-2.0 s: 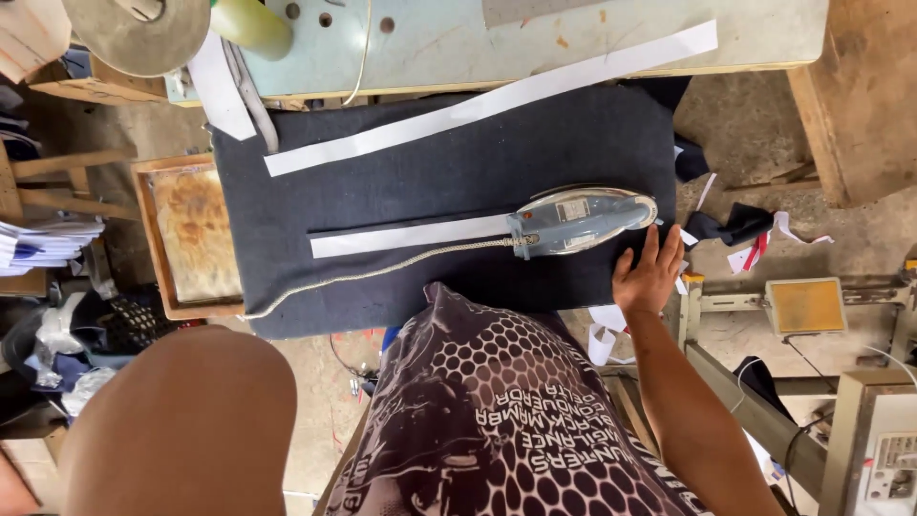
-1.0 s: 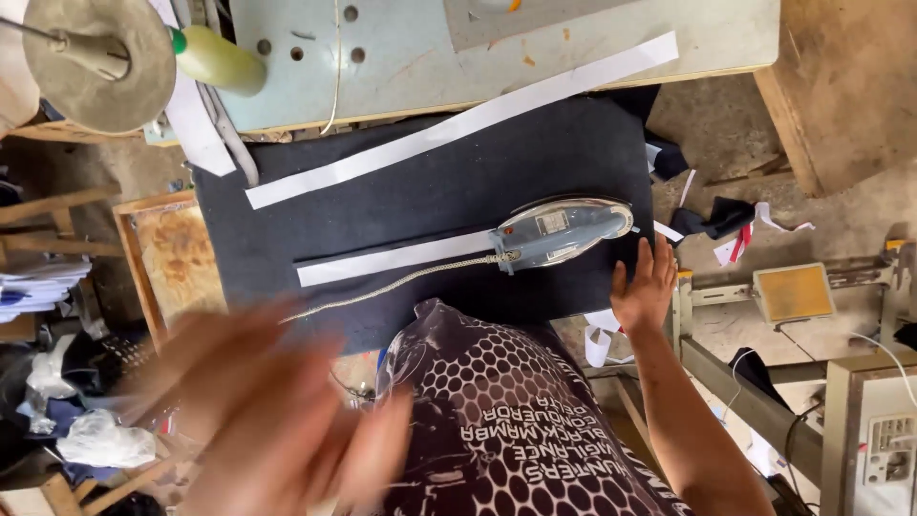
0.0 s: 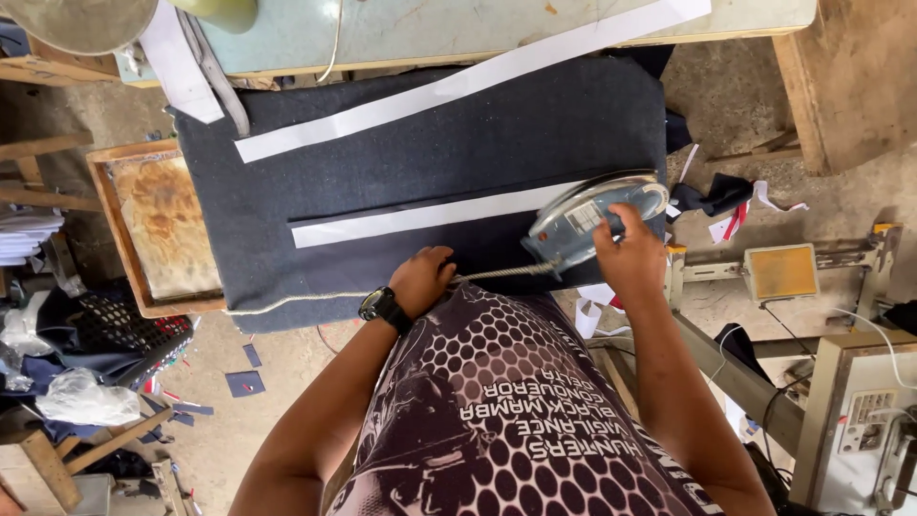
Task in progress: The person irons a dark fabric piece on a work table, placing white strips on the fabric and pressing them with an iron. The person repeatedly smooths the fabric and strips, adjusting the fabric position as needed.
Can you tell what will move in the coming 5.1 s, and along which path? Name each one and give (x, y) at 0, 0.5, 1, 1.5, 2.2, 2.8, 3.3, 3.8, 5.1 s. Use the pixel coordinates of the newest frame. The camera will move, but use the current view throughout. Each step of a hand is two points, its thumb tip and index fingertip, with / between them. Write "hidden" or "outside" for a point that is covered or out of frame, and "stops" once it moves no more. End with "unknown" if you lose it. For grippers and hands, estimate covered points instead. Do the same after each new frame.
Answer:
blue and chrome clothes iron: (595, 219) (603, 215) (596, 204) (562, 202) (487, 215) (479, 223) (423, 228) (385, 233) (334, 243)
left hand: (455, 266)/(451, 251) (446, 257)/(422, 220) (393, 249)/(355, 226) (362, 247)/(314, 241) (301, 275)/(248, 278) (345, 231)/(332, 204) (324, 236)/(323, 230) (313, 232)/(316, 233) (313, 311)/(257, 273)
right hand: (601, 223)/(608, 211) (619, 189)/(682, 164) (596, 213)/(588, 171) (527, 236)/(535, 195) (443, 251)/(453, 211) (435, 250)/(451, 212) (372, 258)/(393, 223) (327, 265)/(351, 230) (277, 268)/(310, 229)

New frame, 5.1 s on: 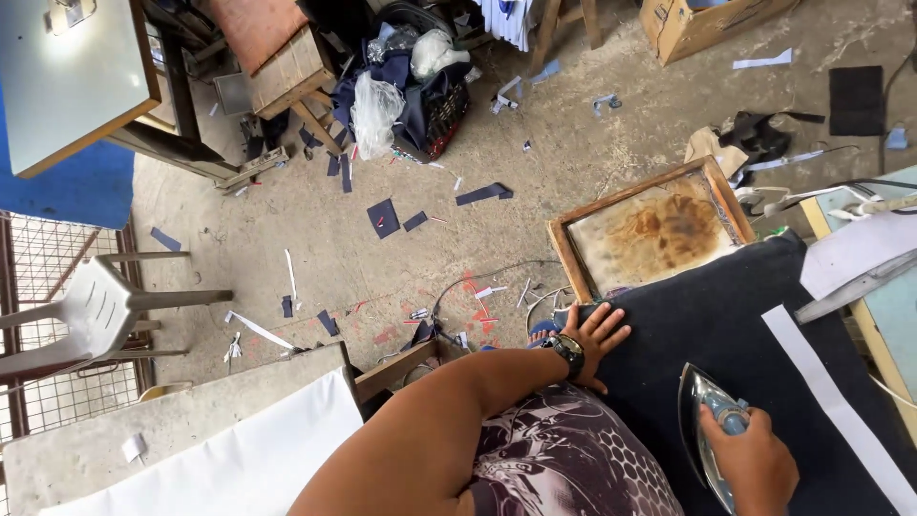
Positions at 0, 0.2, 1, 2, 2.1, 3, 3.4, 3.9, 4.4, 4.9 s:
blue and chrome clothes iron: (721, 434) (723, 439) (734, 434) (747, 437) (748, 434) (749, 440) (755, 467) (731, 431) (734, 437) outside
left hand: (609, 395)/(630, 328) (608, 400)/(631, 330) (600, 395)/(627, 326) (604, 400)/(625, 329) (604, 401)/(625, 329) (604, 401)/(625, 328) (604, 401)/(627, 329) (604, 401)/(627, 329) (616, 402)/(632, 327) (687, 454)/(715, 405)
right hand: (704, 406)/(745, 423) (706, 413)/(747, 429) (704, 400)/(745, 414) (705, 395)/(747, 410) (705, 394)/(748, 408) (705, 408)/(765, 408) (724, 431)/(773, 453) (691, 393)/(736, 407) (692, 401)/(737, 411) (736, 480)/(783, 498)

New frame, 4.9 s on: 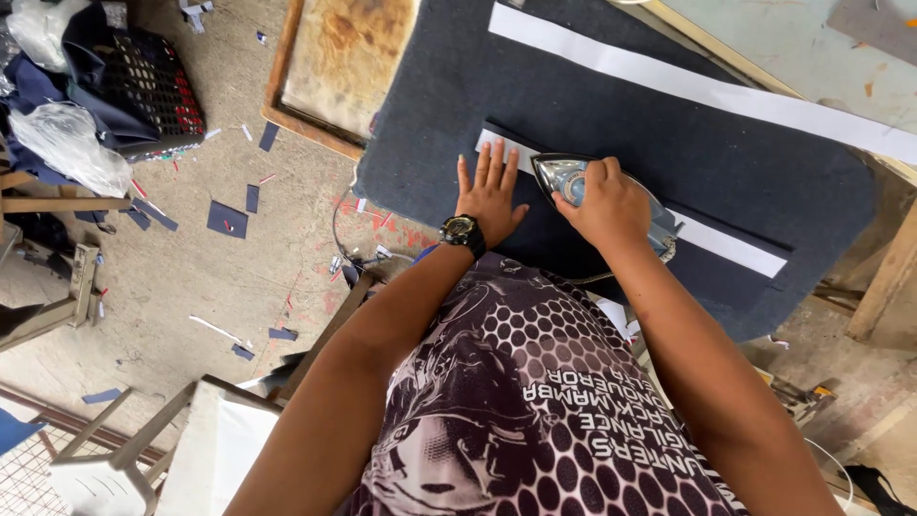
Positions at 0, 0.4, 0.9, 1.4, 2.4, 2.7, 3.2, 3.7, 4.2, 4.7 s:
blue and chrome clothes iron: (602, 201) (675, 232) (700, 242) (678, 225) (609, 196) (569, 185) (515, 159) (514, 160) (519, 170) (544, 178)
left hand: (526, 208)/(514, 150) (572, 198)/(545, 150) (573, 171)/(523, 140) (519, 154)/(471, 133) (477, 187)/(410, 174) (487, 195)/(412, 176) (492, 198)/(412, 174) (497, 211)/(414, 175) stops
right hand: (559, 198)/(594, 181) (629, 229)/(670, 215) (659, 233)/(702, 227) (629, 214)/(671, 207) (562, 196)/(592, 171) (524, 184)/(551, 156) (471, 165)/(497, 129) (468, 165)/(495, 129) (477, 179)/(482, 119) (513, 187)/(535, 155)

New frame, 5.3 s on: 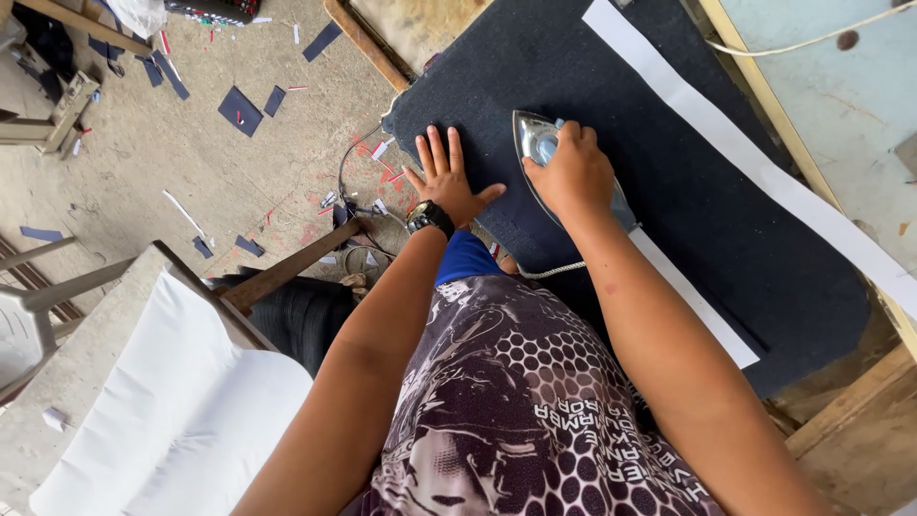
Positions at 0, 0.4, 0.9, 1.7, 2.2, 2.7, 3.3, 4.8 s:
blue and chrome clothes iron: (570, 175) (627, 236) (689, 308) (704, 326) (749, 374) (771, 401) (758, 383) (701, 312)
left hand: (506, 191)/(451, 130) (562, 213)/(554, 165) (584, 230)/(580, 181) (532, 153)/(508, 112) (526, 133)/(503, 107) (543, 135)/(536, 138) (544, 135)/(532, 134) (535, 139)/(522, 122)
right hand: (529, 161)/(565, 140) (587, 222)/(626, 210) (649, 293)/(688, 287) (664, 310)/(700, 303) (720, 368)/(762, 364) (748, 405)/(778, 395) (728, 383)/(763, 378) (653, 299)/(677, 286)

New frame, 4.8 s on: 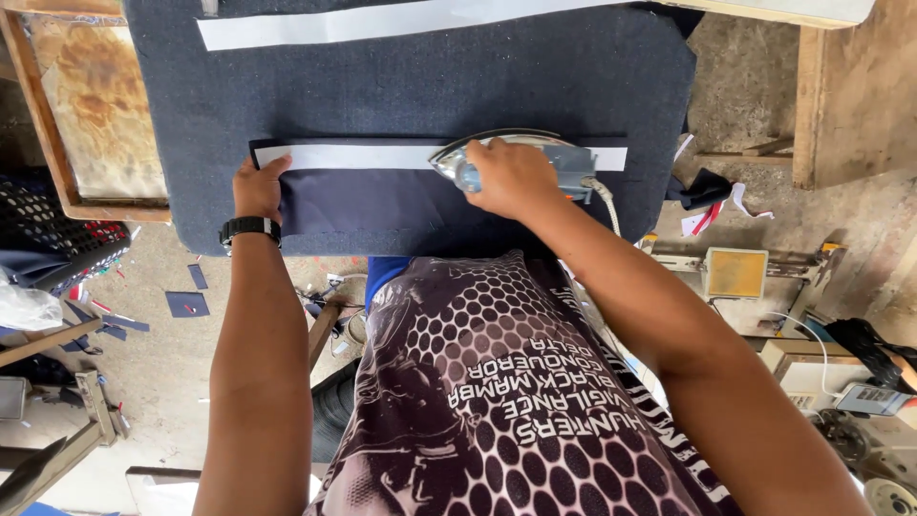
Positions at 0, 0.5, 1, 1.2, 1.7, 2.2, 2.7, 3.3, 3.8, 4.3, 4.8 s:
blue and chrome clothes iron: (516, 165) (614, 168) (637, 182) (632, 195) (627, 188) (629, 188) (627, 187) (620, 235) (631, 199) (610, 180) (583, 175)
right hand: (470, 192)/(477, 164) (581, 186)/(603, 155) (617, 163)/(664, 147) (606, 173)/(663, 160) (613, 161)/(664, 155) (616, 157)/(663, 147) (614, 155)/(660, 149) (601, 215)/(645, 212) (616, 172)/(664, 166) (595, 157)/(642, 146) (565, 153)/(610, 138)

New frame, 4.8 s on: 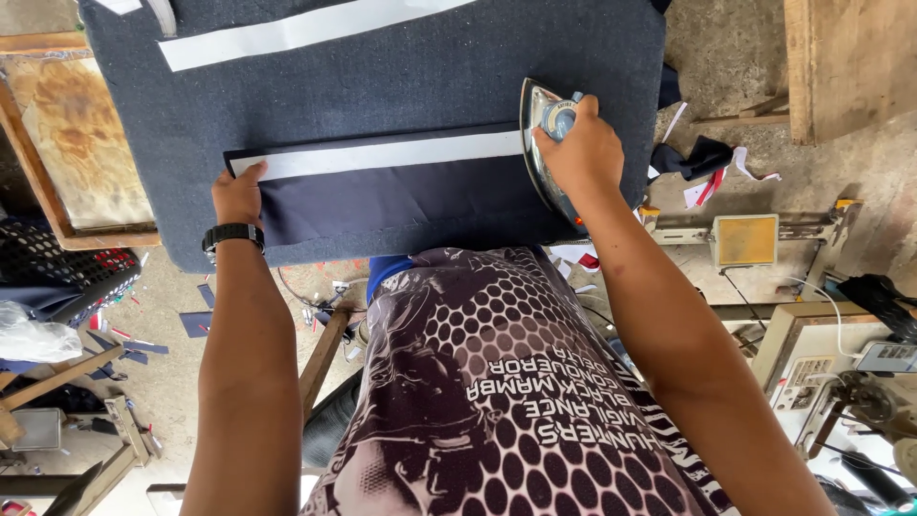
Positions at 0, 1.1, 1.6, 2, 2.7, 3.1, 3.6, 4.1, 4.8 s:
blue and chrome clothes iron: (559, 152) (617, 151) (588, 157) (540, 158) (543, 154) (585, 150) (547, 148) (520, 152) (491, 155)
right hand: (537, 132)/(582, 111) (601, 125)/(648, 111) (569, 136)/(615, 122) (514, 142)/(556, 123) (517, 135)/(564, 113) (562, 128)/(610, 113) (525, 135)/(570, 114) (495, 140)/(541, 113) (461, 189)/(473, 148)

